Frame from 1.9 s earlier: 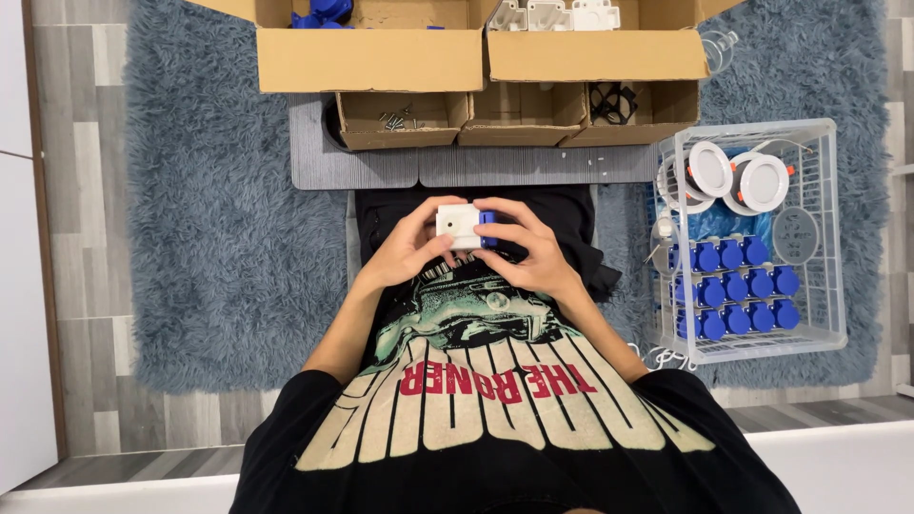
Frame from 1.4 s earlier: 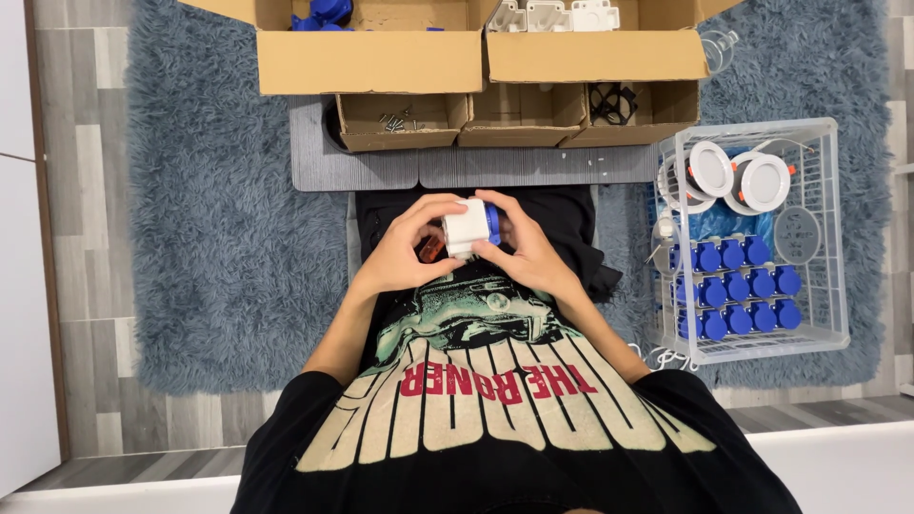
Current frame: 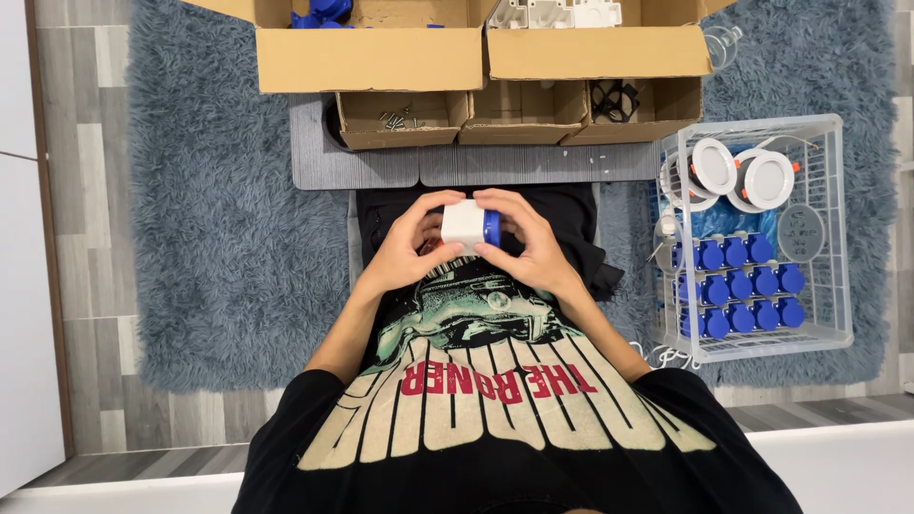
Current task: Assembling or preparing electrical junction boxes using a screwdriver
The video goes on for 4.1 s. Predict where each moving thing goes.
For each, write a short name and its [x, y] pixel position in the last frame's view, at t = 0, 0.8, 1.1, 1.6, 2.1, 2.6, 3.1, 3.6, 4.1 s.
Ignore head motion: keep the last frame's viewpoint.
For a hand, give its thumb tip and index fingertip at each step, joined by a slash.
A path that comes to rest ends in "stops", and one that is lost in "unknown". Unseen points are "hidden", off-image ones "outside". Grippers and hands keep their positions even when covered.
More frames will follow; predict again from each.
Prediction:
left hand: [463, 250]/[460, 201] [450, 233]/[458, 192] [442, 224]/[460, 205] [471, 256]/[463, 199] [460, 248]/[458, 188] [468, 239]/[465, 199] [496, 255]/[495, 230] [608, 400]/[628, 399] [593, 412]/[605, 419]
right hand: [476, 246]/[478, 201] [475, 250]/[473, 212] [472, 253]/[467, 222] [485, 233]/[479, 192] [477, 245]/[479, 206] [486, 239]/[488, 187] [491, 240]/[487, 196] [486, 244]/[480, 204] [488, 244]/[484, 203]

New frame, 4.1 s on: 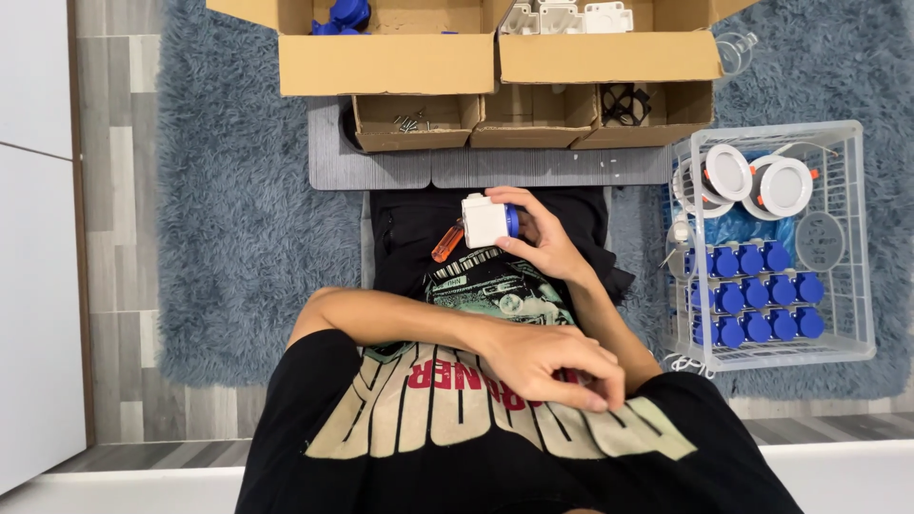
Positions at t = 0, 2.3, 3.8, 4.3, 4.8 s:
assembled white junction box with blue cap: [490, 221] [823, 252] hidden [793, 256] [793, 256]
left hand: [598, 407]/[610, 415] [452, 437]/[541, 434] [484, 247]/[511, 200] [368, 26]/outside [356, 36]/[353, 28]
right hand: [498, 241]/[493, 200] [808, 250]/[834, 235] [826, 202]/[842, 188] [466, 292]/[458, 286] [368, 399]/[352, 404]

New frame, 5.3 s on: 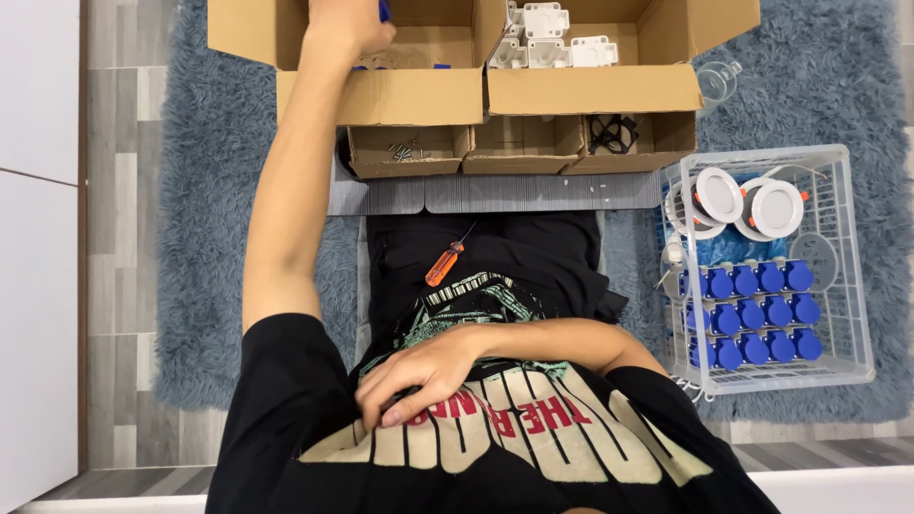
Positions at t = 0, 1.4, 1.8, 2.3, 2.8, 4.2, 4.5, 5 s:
blue socket cover: [380, 11] [478, 200] [479, 198] [481, 195] [484, 195] stops
black rubber gasket: hidden hidden hidden hidden [615, 131] [496, 209] [495, 217] [493, 220]
left hand: [378, 29]/[368, 8] [489, 226]/[481, 196] [492, 221]/[484, 193] [491, 218]/[484, 191] [493, 215]/[489, 188] [481, 215]/[484, 207] [479, 218]/[483, 219] [475, 223]/[476, 224]
right hand: [388, 423]/[377, 434] [592, 123]/[627, 133] [604, 134]/[628, 131] [602, 133]/[615, 125] [634, 136]/[631, 131] [514, 212]/[511, 206] [511, 217]/[509, 211] [511, 222]/[511, 220]

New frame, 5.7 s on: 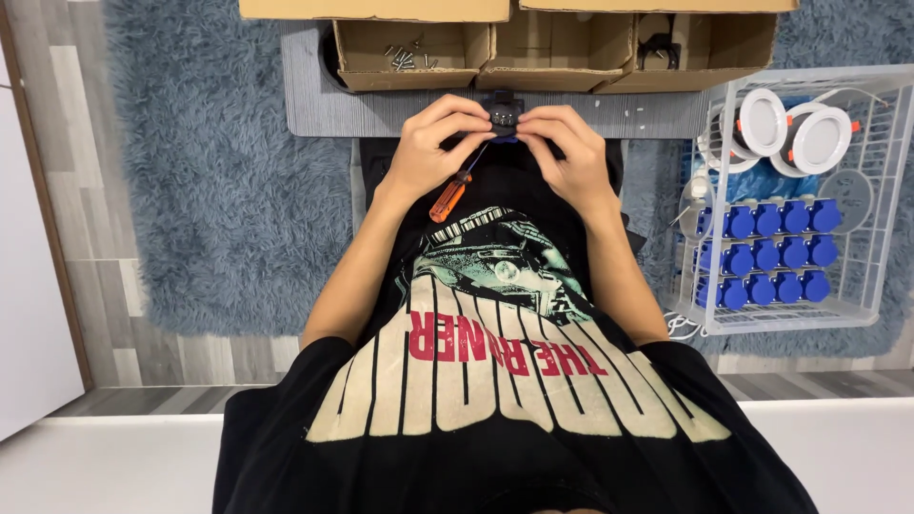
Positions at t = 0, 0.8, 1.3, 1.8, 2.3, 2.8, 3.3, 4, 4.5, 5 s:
blue socket cover: [503, 116] [504, 117] [506, 112] [503, 114] [500, 110] [496, 116] [495, 112] [470, 115] [467, 123] [460, 127]
black rubber gasket: [504, 127] [504, 126] [505, 119] [503, 119] [501, 115] [496, 120] [496, 116] [474, 116] [471, 124] [466, 129]
left hand: [486, 128]/[489, 130] [491, 126]/[492, 131] [491, 126]/[493, 129] [489, 132]/[488, 135] [494, 141]/[482, 98] [493, 145]/[478, 94] [492, 140]/[475, 89] [468, 136]/[472, 86] [471, 154]/[463, 100] [469, 160]/[466, 94]
right hand: [522, 129]/[519, 128] [520, 124]/[516, 124] [522, 122]/[520, 121] [521, 130]/[519, 131] [520, 132]/[519, 129] [512, 138]/[512, 135] [510, 136]/[510, 132] outside outside outside

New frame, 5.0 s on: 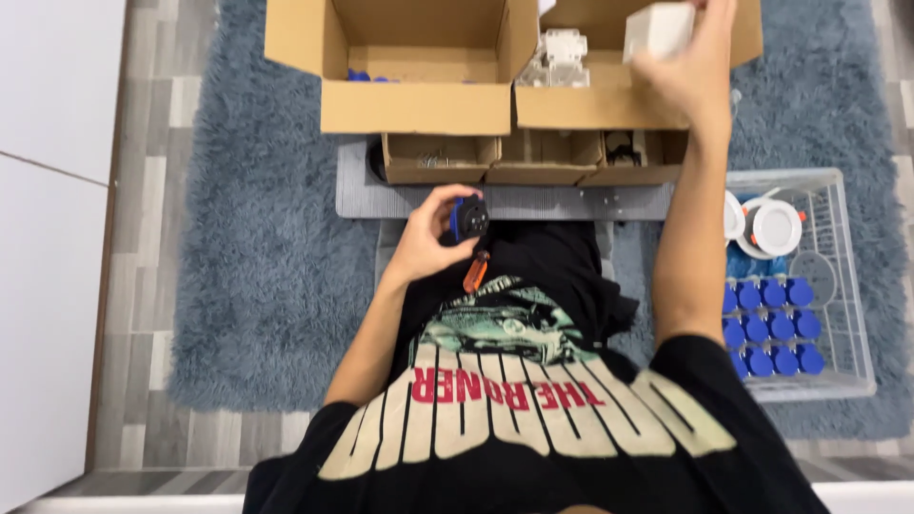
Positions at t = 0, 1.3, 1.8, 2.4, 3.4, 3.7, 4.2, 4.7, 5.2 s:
blue socket cover: [466, 218] [494, 233] [494, 232] [477, 233] [462, 222] [465, 223] stops
white junction box base: [658, 33] [503, 240] [511, 231] [485, 218] [475, 208] [478, 210] stops
left hand: [473, 245]/[470, 195] [501, 252]/[501, 214] [500, 255]/[498, 214] [489, 232]/[489, 193] [478, 218]/[475, 198] [481, 217]/[478, 199] stops
right hand: [646, 53]/outside [487, 252]/[502, 210] [490, 249]/[504, 207] [477, 248]/[486, 207] [505, 155]/[519, 159] [503, 127]/[538, 139] [514, 167]/[529, 151] [501, 161]/[512, 134] [499, 157]/[512, 134]

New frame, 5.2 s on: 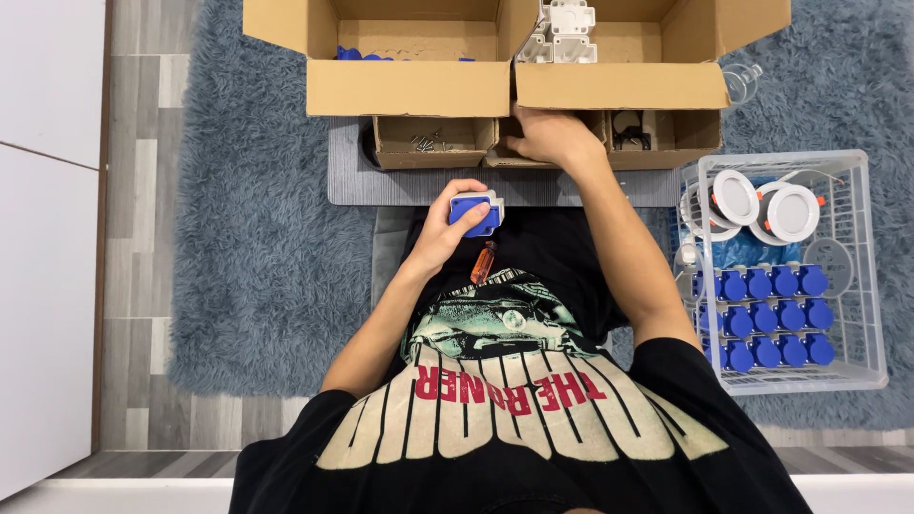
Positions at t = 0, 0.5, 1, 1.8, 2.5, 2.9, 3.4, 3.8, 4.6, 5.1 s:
blue socket cover: [473, 216] [472, 214] [462, 208] [470, 215] [485, 227] [499, 242] [485, 231] [493, 230] [460, 199] [475, 197]
white junction box base: [484, 203] [484, 201] [476, 197] [481, 203] [484, 205] [498, 219] [487, 210] [493, 208] [477, 195] [470, 202]
small white cable plug: hidden hidden [524, 184] [502, 211] hidden hidden hidden hidden [491, 200] hidden
left hand: [489, 210]/[486, 190] [487, 208]/[485, 188] [472, 198]/[475, 181] [486, 207]/[485, 188] [507, 226]/[490, 190] [522, 246]/[507, 203] [508, 237]/[495, 195] [517, 237]/[499, 196] [487, 215]/[468, 179] [495, 221]/[476, 176]
right hand: [504, 140]/[518, 115] [526, 126]/[522, 110] [528, 188]/[522, 175] [504, 218]/[502, 208] [513, 206]/[506, 211] [520, 197]/[496, 228] [515, 209]/[504, 223] [525, 203]/[511, 222] [484, 236]/[485, 227] [489, 257]/[487, 252]

